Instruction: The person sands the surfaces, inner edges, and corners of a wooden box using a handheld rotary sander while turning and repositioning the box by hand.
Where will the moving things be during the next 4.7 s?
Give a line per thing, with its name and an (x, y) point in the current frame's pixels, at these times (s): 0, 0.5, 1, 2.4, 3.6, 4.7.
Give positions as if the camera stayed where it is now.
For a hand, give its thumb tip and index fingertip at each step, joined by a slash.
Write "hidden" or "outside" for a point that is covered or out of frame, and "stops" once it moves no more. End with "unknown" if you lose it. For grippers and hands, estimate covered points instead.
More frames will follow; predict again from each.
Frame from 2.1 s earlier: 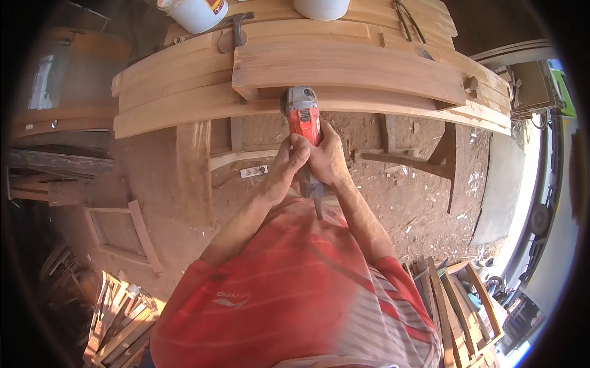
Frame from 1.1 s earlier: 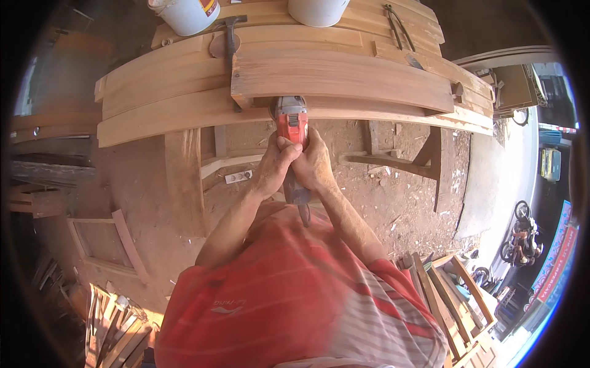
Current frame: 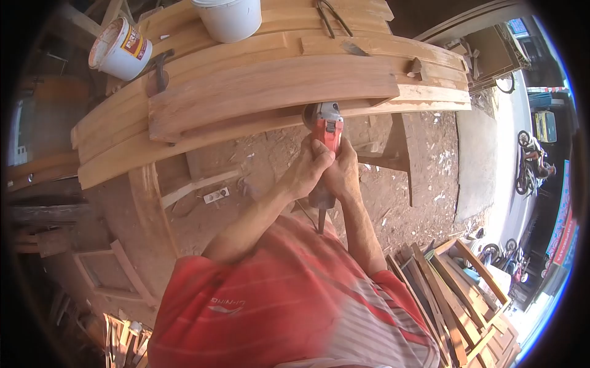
red and grey rotary sander: (327, 140) (337, 138) (353, 135) (272, 148) (406, 177) (437, 173)
long open wooden box: (272, 96) (272, 96) (272, 96) (272, 96) (272, 96) (290, 60)
left hand: (329, 155)/(323, 133) (340, 147)/(337, 135) (361, 147)/(349, 126) (276, 161)/(276, 145) (399, 222)/(397, 182) (275, 62)/(293, 36)
right hand: (312, 145)/(326, 140) (328, 142)/(337, 137) (347, 138)/(353, 132) (259, 157)/(278, 145) (411, 175)/(400, 172) (436, 176)/(430, 170)

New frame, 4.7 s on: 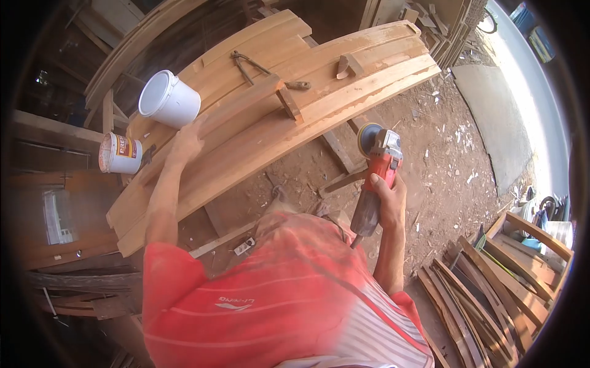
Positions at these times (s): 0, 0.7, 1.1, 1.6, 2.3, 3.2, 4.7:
red and grey rotary sander: (380, 171) (350, 160) (326, 161) (336, 137) (335, 130) (314, 85) (207, 136)
long open wooden box: (226, 124) (235, 148) (226, 147) stops
left hand: (199, 139)/(202, 113) (220, 140)/(220, 124) (327, 180)/(345, 177) (347, 136)/(343, 126) (349, 130)/(343, 120) (318, 77)/(326, 74) (205, 133)/(223, 134)
right hand: (373, 176)/(376, 170) (338, 164)/(350, 153) (320, 173)/(329, 160) (330, 145)/(329, 125) (332, 142)/(328, 122) (310, 84)/(311, 79) (202, 142)/(213, 132)

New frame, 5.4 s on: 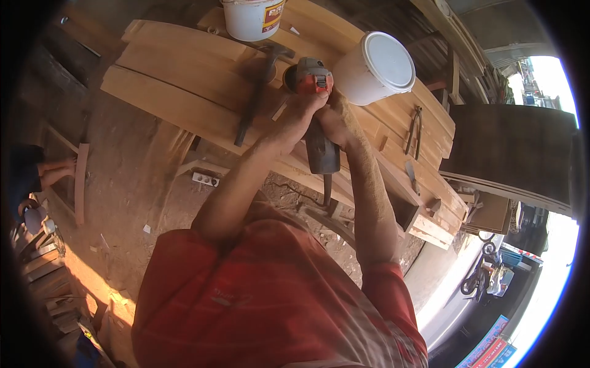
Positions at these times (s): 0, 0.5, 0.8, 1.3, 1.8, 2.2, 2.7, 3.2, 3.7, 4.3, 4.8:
red and grey rotary sander: (316, 97) (320, 99) (294, 118) (293, 129) (308, 108) (315, 107) (400, 200) (407, 262) (394, 251) (276, 160) (352, 219)
left hand: (326, 89)/(329, 91) (330, 94)/(333, 94) (303, 123)/(305, 115) (307, 131)/(305, 119) (316, 102)/(313, 93) (323, 109)/(324, 102) (413, 209)/(410, 215) (413, 277)/(412, 272) (402, 266)/(404, 258) (273, 164)/(285, 156) (355, 226)/(352, 235)
right hand: (307, 100)/(309, 99) (310, 104)/(311, 94) (285, 137)/(286, 110) (293, 141)/(293, 118) (299, 118)/(298, 97) (307, 114)/(311, 106) (399, 200)/(397, 196) (407, 263)/(406, 255) (390, 251)/(393, 242) (268, 171)/(290, 169) (341, 225)/(353, 222)

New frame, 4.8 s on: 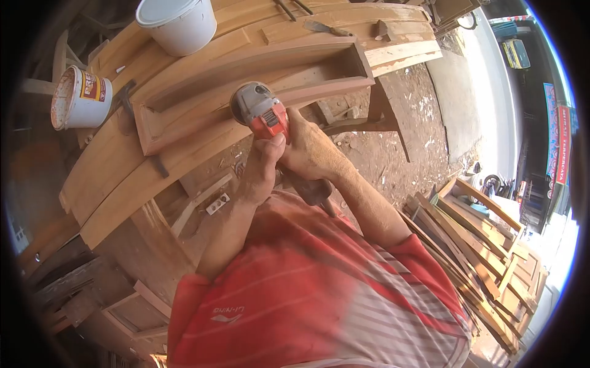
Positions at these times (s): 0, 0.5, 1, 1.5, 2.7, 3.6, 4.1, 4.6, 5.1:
red and grey rotary sander: (272, 129) (401, 107) (427, 136) (426, 150) (420, 114) (417, 71) (414, 61) (416, 58) (419, 71)
long open wooden box: (249, 87) (249, 87) (249, 87) (265, 76) (260, 67) stops
left hand: (274, 135)/(291, 141) (415, 112)/(408, 106) (297, 108)/(275, 80) (259, 87)/(239, 78) (310, 96)/(299, 52) (436, 76)/(421, 66) (435, 66)/(418, 54) (434, 65)/(415, 49) (436, 74)/(426, 69)
right hand: (267, 146)/(286, 127) (396, 110)/(395, 106) (427, 133)/(422, 128) (426, 149)/(422, 143) (420, 117)/(413, 105) (418, 82)/(406, 68) (419, 71)/(408, 60) (420, 68)/(407, 55) (421, 82)/(409, 66)

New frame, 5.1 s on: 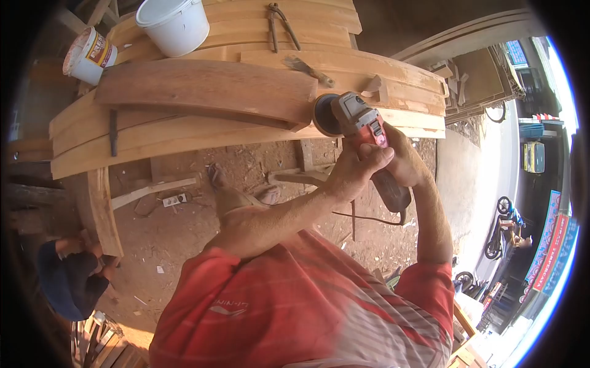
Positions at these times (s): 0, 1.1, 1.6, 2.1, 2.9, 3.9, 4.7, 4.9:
red and grey rotary sander: (369, 140) (372, 176) (357, 194) (245, 127) (86, 103) (92, 71) (124, 63) (201, 81)
long open wooden box: (208, 93) (208, 93) (195, 90) (170, 88) stops
left hand: (388, 149)/(385, 141) (187, 126)/(164, 93) (165, 103)/(167, 65) (215, 178)/(217, 143) (80, 104)/(97, 88) (84, 67)/(100, 54) (128, 136)/(126, 118) (143, 118)/(135, 83)
right hand: (363, 155)/(363, 131) (371, 180)/(372, 165) (355, 193)/(359, 186) (226, 130)/(267, 102) (78, 118)/(89, 102) (84, 81)/(96, 70) (109, 77)/(135, 55) (177, 95)/(214, 70)

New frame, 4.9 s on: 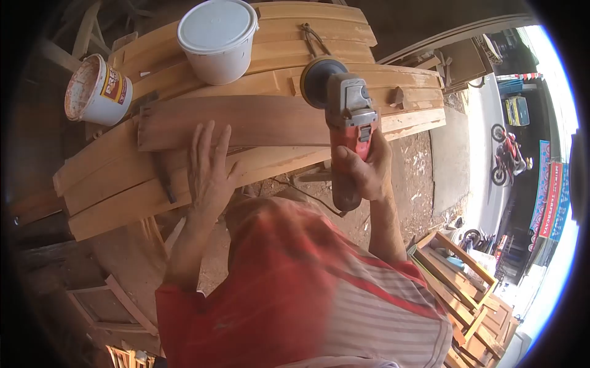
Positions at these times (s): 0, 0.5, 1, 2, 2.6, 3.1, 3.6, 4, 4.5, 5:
red and grey rotary sander: (350, 136) (428, 206) (417, 212) (405, 197) (391, 170) (398, 171) (384, 174) (281, 183) (164, 183) (166, 177)
long open wooden box: (254, 122) (283, 104) (277, 121) (271, 128) (258, 127) stops
left hand: (233, 161)/(227, 126) (248, 99)/(280, 73) (250, 112)/(266, 86) (304, 157)/(307, 134) (406, 180)/(400, 164) (411, 180)/(410, 163) (403, 184)/(402, 168) (290, 192)/(295, 175) (160, 193)/(169, 167) (158, 190)/(171, 165)
right hand: (337, 151)/(348, 123) (428, 208)/(431, 195) (418, 213)/(418, 203) (400, 200)/(402, 188) (385, 174)/(385, 161) (393, 173)/(391, 159) (383, 175)/(380, 159) (275, 191)/(280, 165) (165, 197)/(171, 171) (171, 192)/(170, 164)

